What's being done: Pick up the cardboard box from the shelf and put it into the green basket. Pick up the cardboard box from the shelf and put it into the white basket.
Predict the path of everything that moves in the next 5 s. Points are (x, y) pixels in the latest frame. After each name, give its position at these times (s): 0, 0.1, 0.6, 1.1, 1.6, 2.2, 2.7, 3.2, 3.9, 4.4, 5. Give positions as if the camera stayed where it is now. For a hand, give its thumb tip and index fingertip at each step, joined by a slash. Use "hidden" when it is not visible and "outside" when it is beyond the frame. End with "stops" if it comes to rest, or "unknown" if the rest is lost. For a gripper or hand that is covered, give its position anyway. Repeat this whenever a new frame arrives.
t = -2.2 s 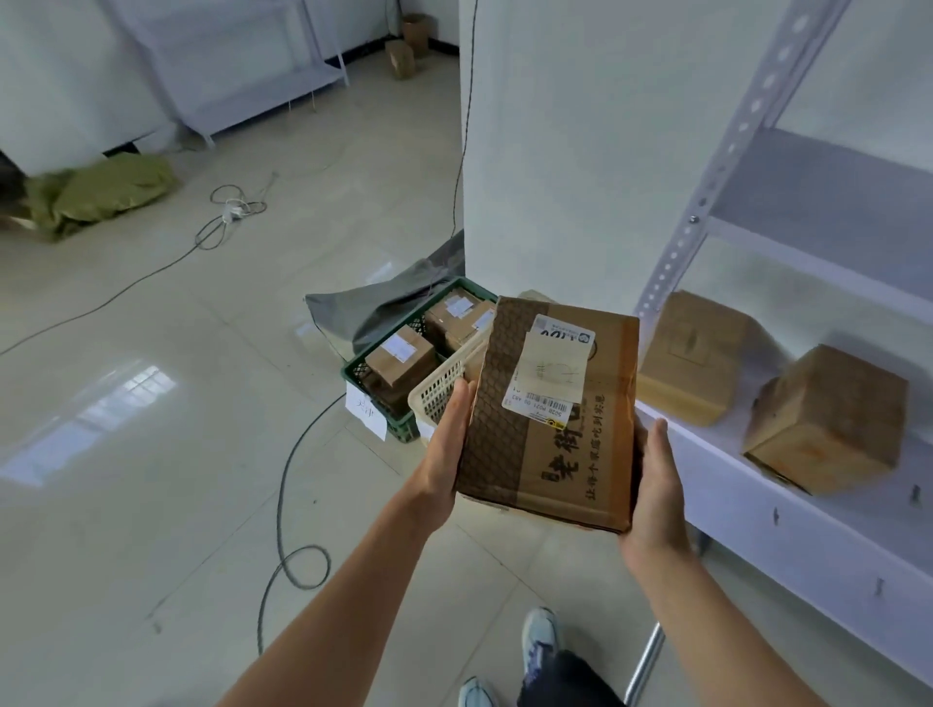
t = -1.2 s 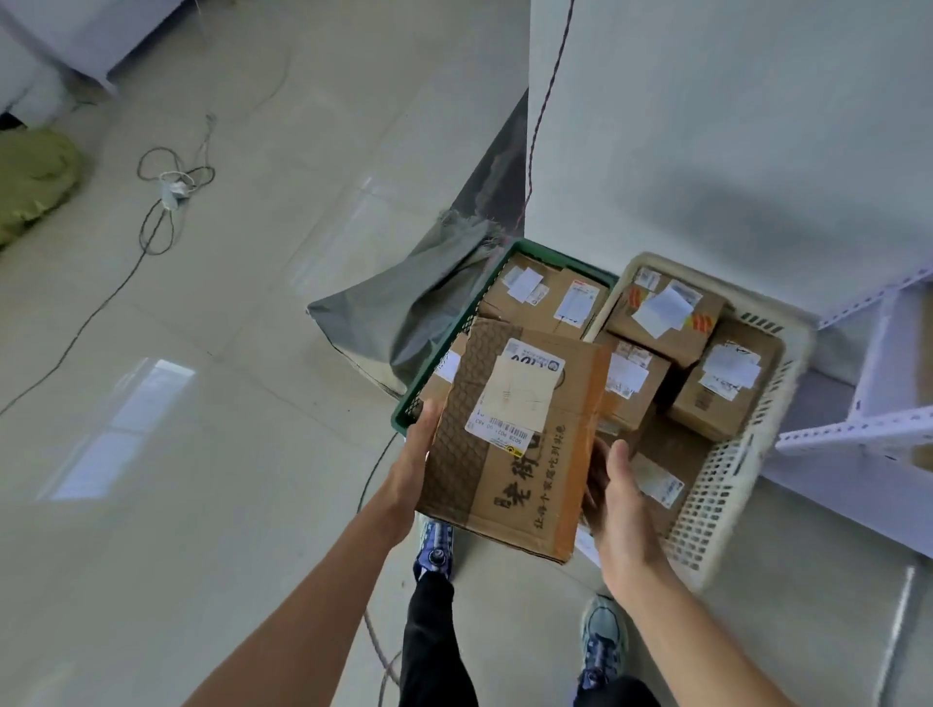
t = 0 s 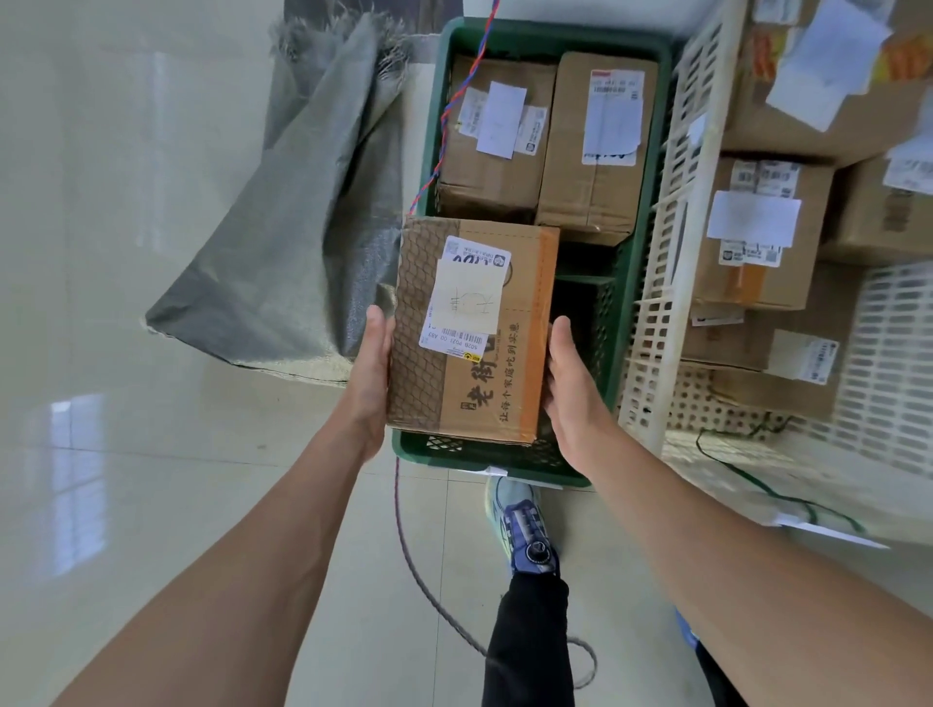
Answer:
cardboard box with dark patterned band and Chinese print: (472, 329) (471, 332) (448, 324) stops
left hand: (374, 304)/(433, 308) (376, 307)/(434, 310) (364, 281)/(426, 263) unknown
right hand: (557, 319)/(513, 323) (552, 323)/(511, 325) (645, 303)/(606, 293) unknown

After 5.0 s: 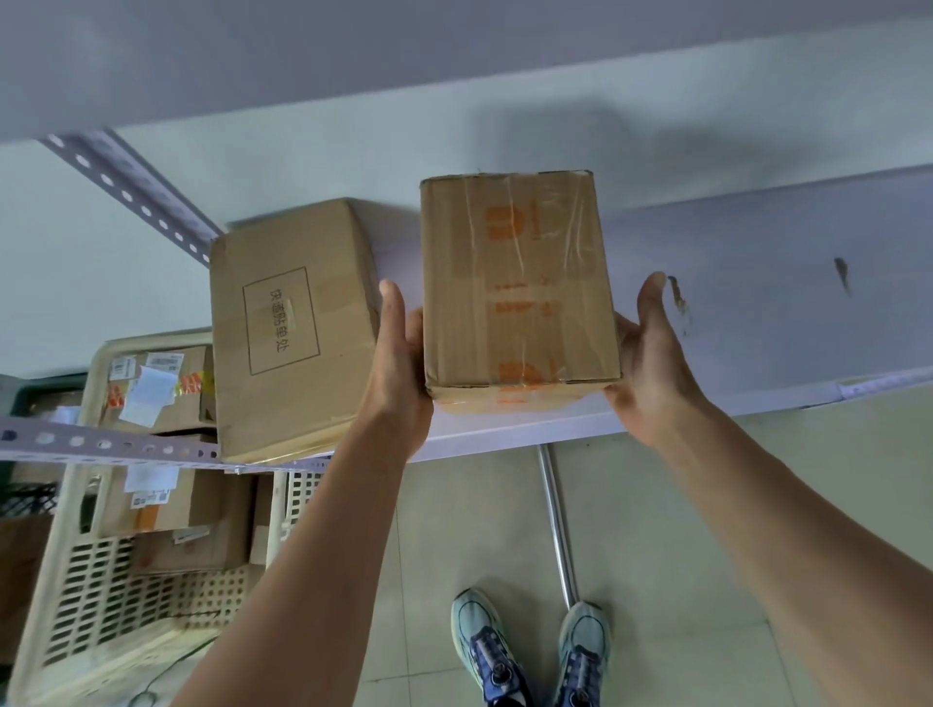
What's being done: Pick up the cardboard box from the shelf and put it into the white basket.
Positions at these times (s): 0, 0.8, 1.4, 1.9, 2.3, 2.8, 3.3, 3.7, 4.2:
cardboard box with orange-printed tape: (519, 286) (527, 303) (521, 350) (465, 568) outside (128, 632) (200, 559) (221, 533) (220, 535)
left hand: (383, 288)/(467, 308) (400, 301)/(487, 307) (350, 396)/(446, 366) outside/(363, 622) outside outside/(61, 632) (106, 555)/(157, 556) (147, 530)/(173, 538) (144, 533)/(205, 533)
right hand: (657, 278)/(560, 301) (648, 292)/(561, 301) (671, 380)/(569, 358) (646, 692)/(516, 613) outside (143, 640)/(107, 640) (227, 533)/(212, 547) (237, 508)/(262, 509) (209, 531)/(257, 506)

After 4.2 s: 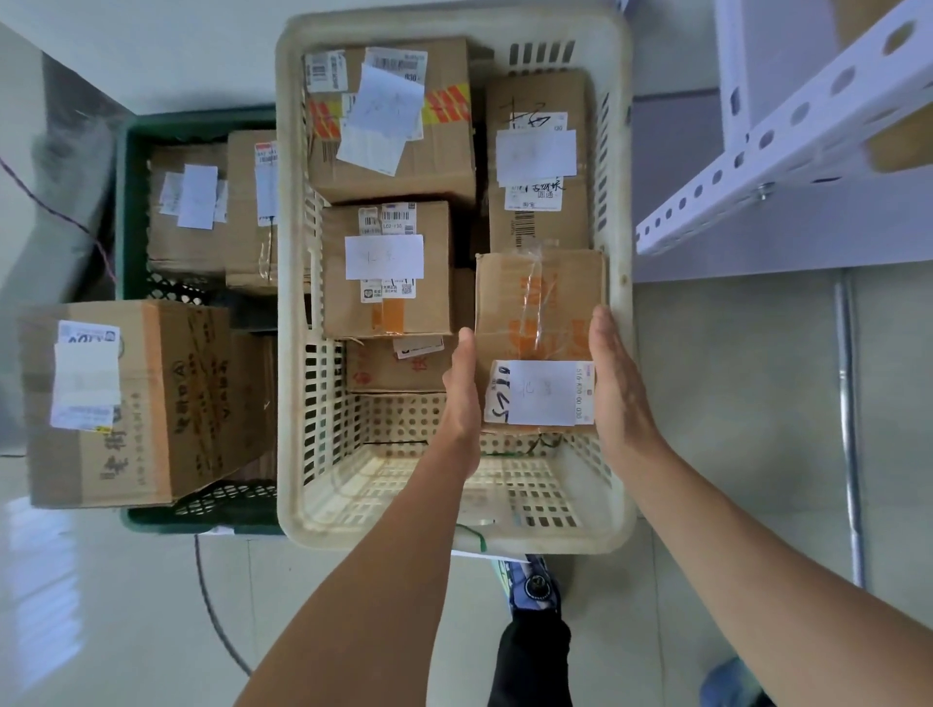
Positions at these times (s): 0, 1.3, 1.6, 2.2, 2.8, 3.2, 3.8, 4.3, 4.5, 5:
cardboard box with orange-printed tape: (541, 340) (530, 319) stops
tan cardboard box with printed rectangle and blue-white label: (889, 73) (889, 73) (889, 73) outside outside outside outside outside outside outside

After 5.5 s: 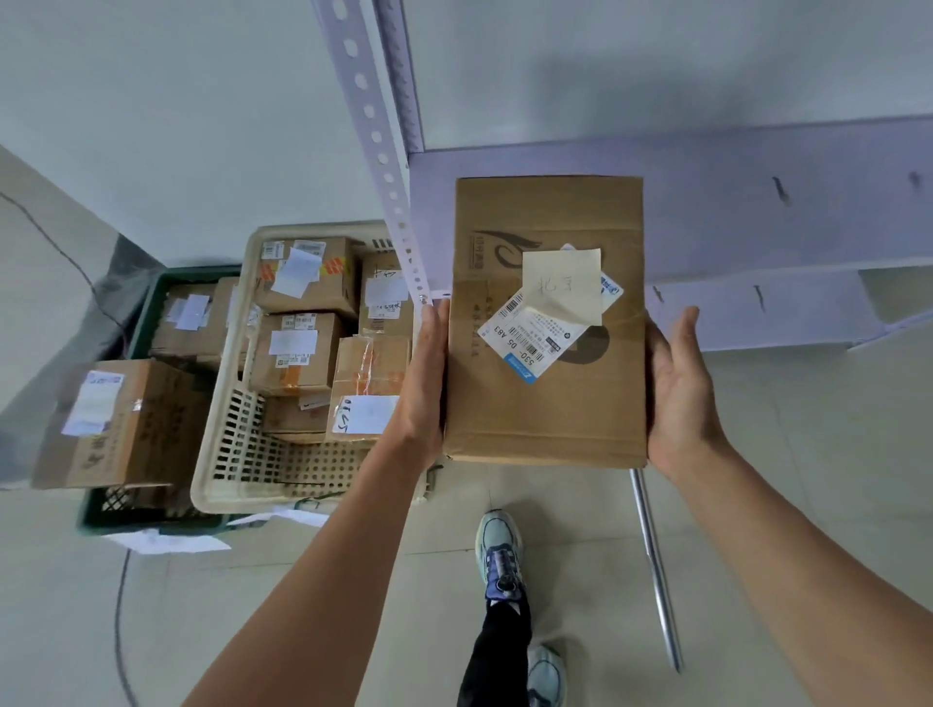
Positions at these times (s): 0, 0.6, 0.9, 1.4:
tan cardboard box with printed rectangle and blue-white label: (548, 319) (378, 432) (281, 401) (253, 367)
left hand: (425, 299)/(482, 286) (263, 420)/(315, 400) (190, 392)/(239, 383) (180, 349)/(219, 366)
right hand: (687, 305)/(613, 299) (477, 413)/(436, 405) (352, 380)/(327, 383) (285, 344)/(312, 353)

